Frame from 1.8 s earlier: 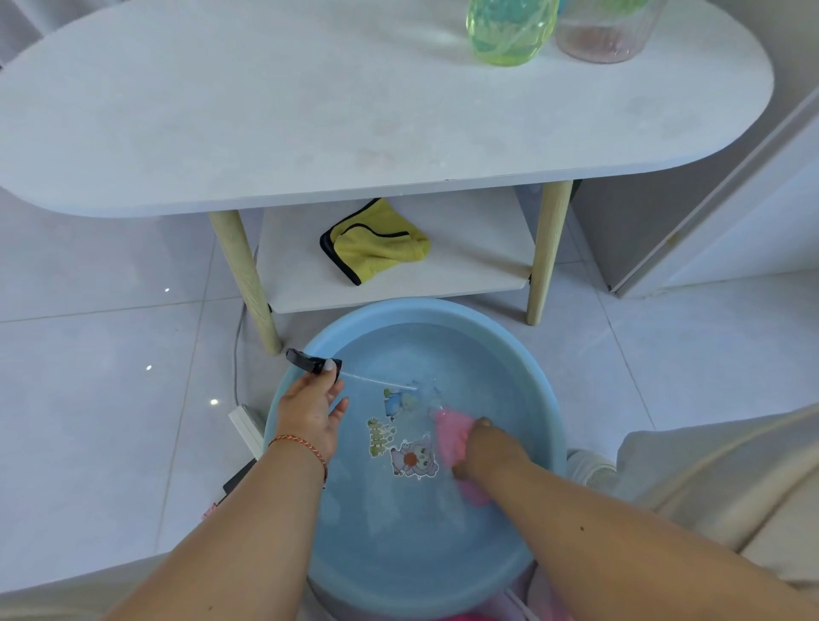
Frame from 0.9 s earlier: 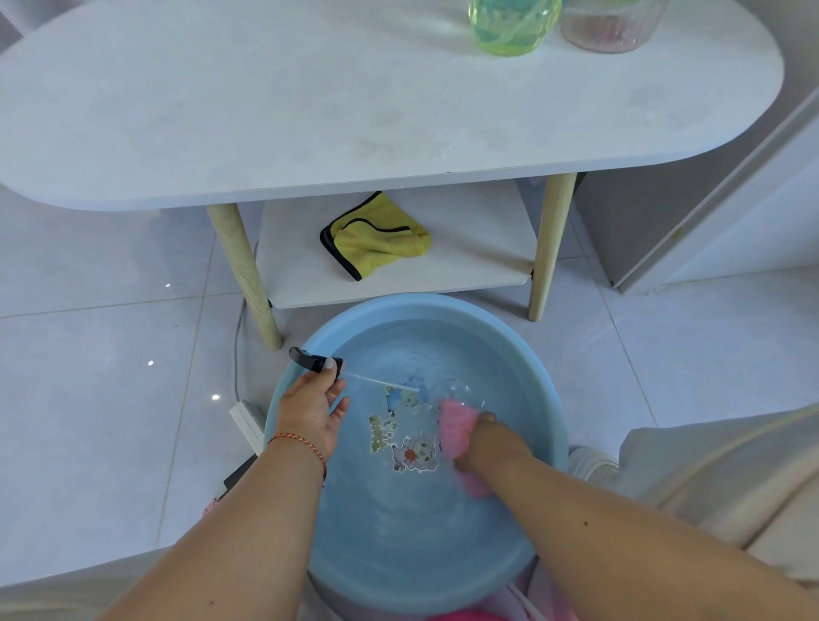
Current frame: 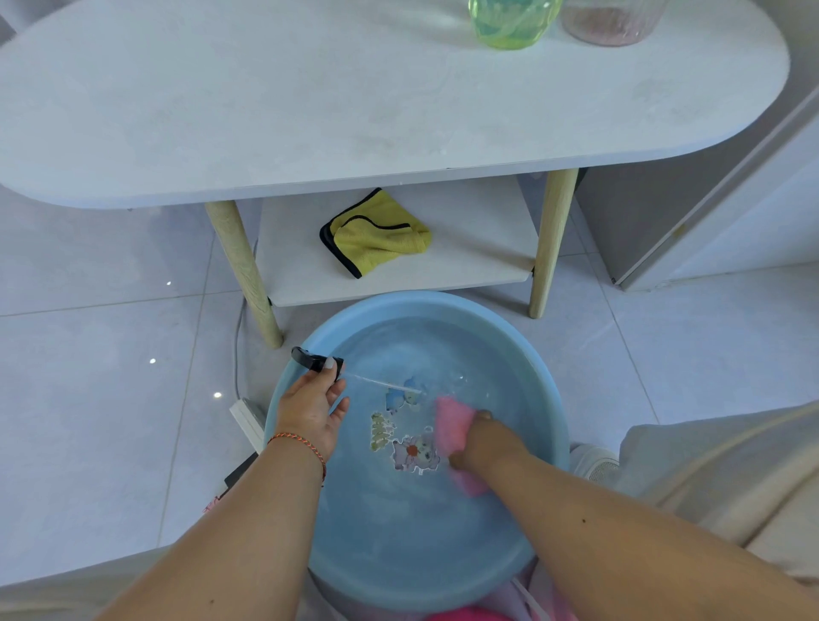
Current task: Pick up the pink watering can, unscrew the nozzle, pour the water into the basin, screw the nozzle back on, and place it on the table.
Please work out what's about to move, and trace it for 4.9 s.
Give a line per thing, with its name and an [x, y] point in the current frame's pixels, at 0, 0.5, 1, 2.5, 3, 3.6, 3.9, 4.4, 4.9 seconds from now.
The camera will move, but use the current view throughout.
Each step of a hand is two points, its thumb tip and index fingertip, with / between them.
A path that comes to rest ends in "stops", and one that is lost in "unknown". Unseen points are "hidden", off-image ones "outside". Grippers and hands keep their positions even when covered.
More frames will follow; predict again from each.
right hand: [449, 460]/[485, 416] [457, 457]/[478, 439] [454, 470]/[457, 436] [461, 458]/[480, 420] stops

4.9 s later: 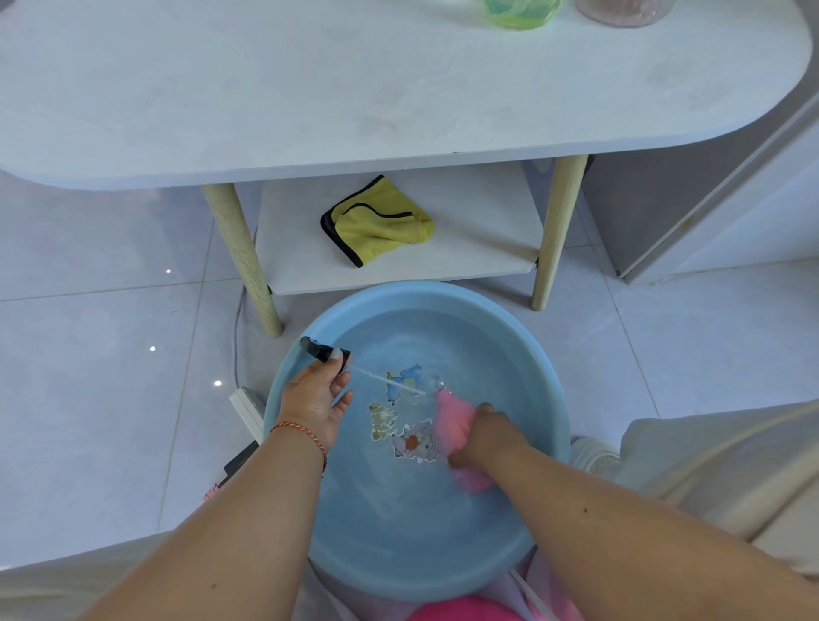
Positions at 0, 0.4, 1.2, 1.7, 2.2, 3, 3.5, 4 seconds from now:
pink spray bottle body: [457, 431] [459, 432] [469, 404] [459, 364] [417, 331] [399, 303] [400, 360] [384, 294]
black spray nozzle: [324, 352] [323, 351] [329, 330] [309, 280] [352, 258] [333, 51] hidden [437, 84]
left hand: [342, 351]/[344, 354] [340, 352]/[341, 355] [349, 331]/[353, 333] [331, 282]/[334, 286] [400, 286]/[388, 283] [391, 165]/[360, 145] unknown
right hand: [453, 460]/[484, 415] [453, 458]/[485, 415] [450, 418]/[489, 393] [443, 409]/[474, 347] [391, 389]/[437, 300] [365, 381]/[400, 241] [468, 459]/[309, 294] [645, 13]/[534, 59]

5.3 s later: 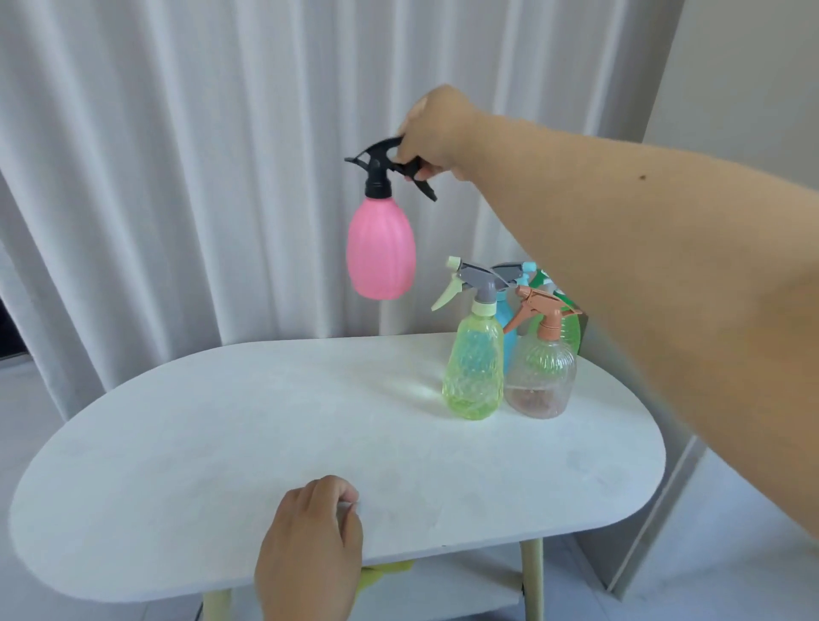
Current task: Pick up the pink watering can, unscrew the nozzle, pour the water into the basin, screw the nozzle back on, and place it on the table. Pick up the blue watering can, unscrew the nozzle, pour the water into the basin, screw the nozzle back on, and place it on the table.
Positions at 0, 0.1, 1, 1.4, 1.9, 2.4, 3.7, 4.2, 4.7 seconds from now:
pink spray bottle body: [381, 250] [401, 264] [428, 343] stops
black spray nozzle: [388, 159] [405, 183] [432, 281] [432, 281] [432, 281] [432, 281] [432, 281] [432, 281] hidden
blue spray bottle body: [507, 330] [507, 330] [507, 330] [506, 332] [576, 168] outside outside outside outside
grey and blue spray nozzle: [511, 274] [511, 274] [511, 274] [506, 274] [659, 40] [533, 553] outside outside outside
left hand: [357, 535]/[359, 511] [358, 537]/[358, 508] [353, 510]/[354, 493] [352, 533]/[360, 507] [365, 505]/[360, 493] outside outside outside outside
right hand: [399, 156]/[400, 146] [417, 179]/[416, 170] [508, 238]/[513, 245] [516, 268]/[529, 269] [691, 32]/[691, 40] [566, 541]/[578, 565] outside outside outside

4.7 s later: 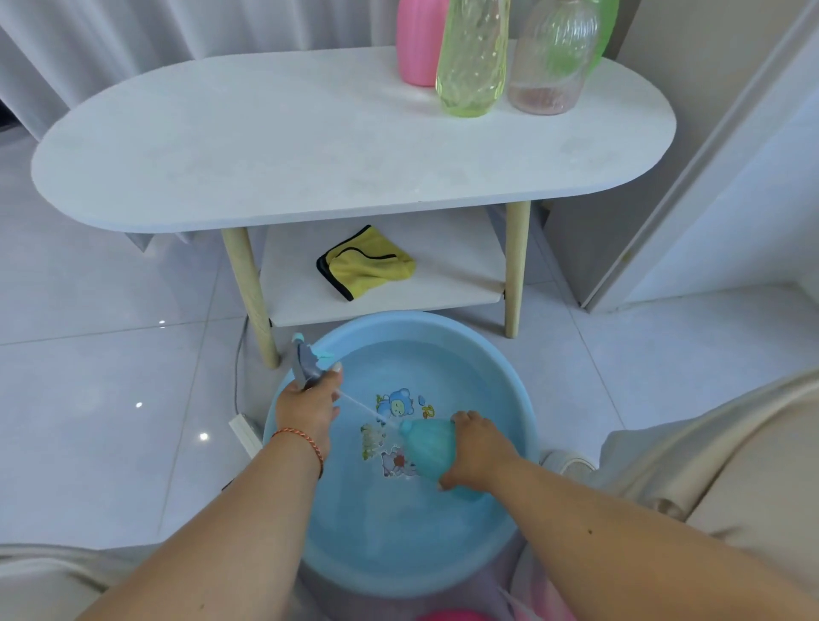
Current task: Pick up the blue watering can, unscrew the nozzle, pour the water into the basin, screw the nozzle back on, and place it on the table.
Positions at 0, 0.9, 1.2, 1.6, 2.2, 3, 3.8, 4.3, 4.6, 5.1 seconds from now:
grey and blue spray nozzle: [306, 362] [342, 394] [343, 396] stops
left hand: [337, 362]/[333, 374] [359, 402]/[355, 410] [360, 402]/[355, 408] [360, 402]/[358, 410] stops
right hand: [436, 484]/[455, 423] [428, 464]/[468, 433] [431, 461]/[475, 427] [429, 465]/[475, 427] [426, 466]/[472, 431] stops

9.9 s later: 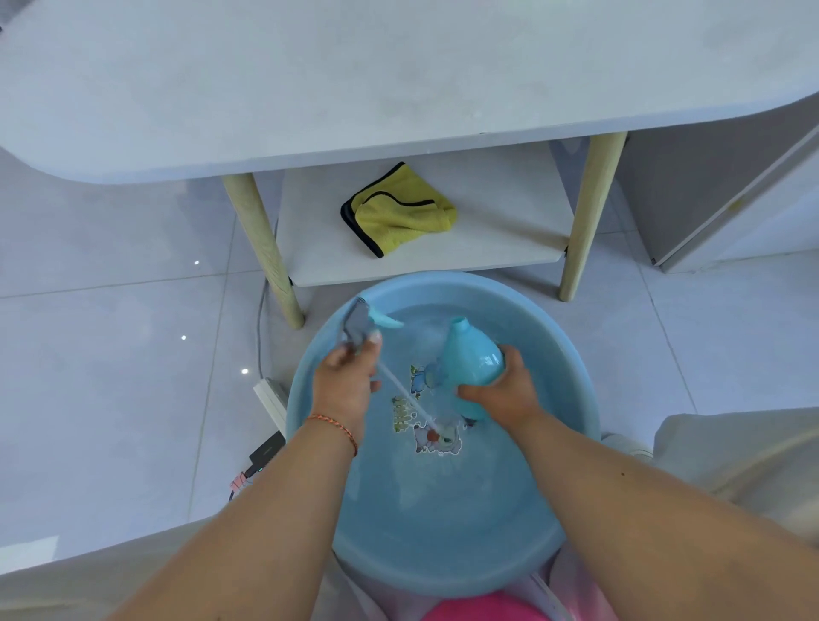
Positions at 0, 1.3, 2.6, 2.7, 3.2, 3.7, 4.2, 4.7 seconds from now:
blue spray bottle body: [471, 362] [469, 370] [446, 365] [447, 366] [430, 314] [440, 380] [446, 370] [451, 338]
grey and blue spray nozzle: [360, 323] [185, 180] [290, 51] [280, 35] outside hidden hidden hidden
left hand: [375, 332]/[373, 346] [243, 205]/[260, 224] [361, 142]/[357, 130] [367, 137]/[365, 121] [336, 85]/[296, 97] unknown
right hand: [456, 390]/[486, 352] [447, 435]/[480, 332] [462, 428]/[414, 257] [470, 438]/[412, 260] [392, 396]/[443, 221] [487, 383]/[358, 254] [488, 400]/[371, 222] [488, 403]/[420, 187]

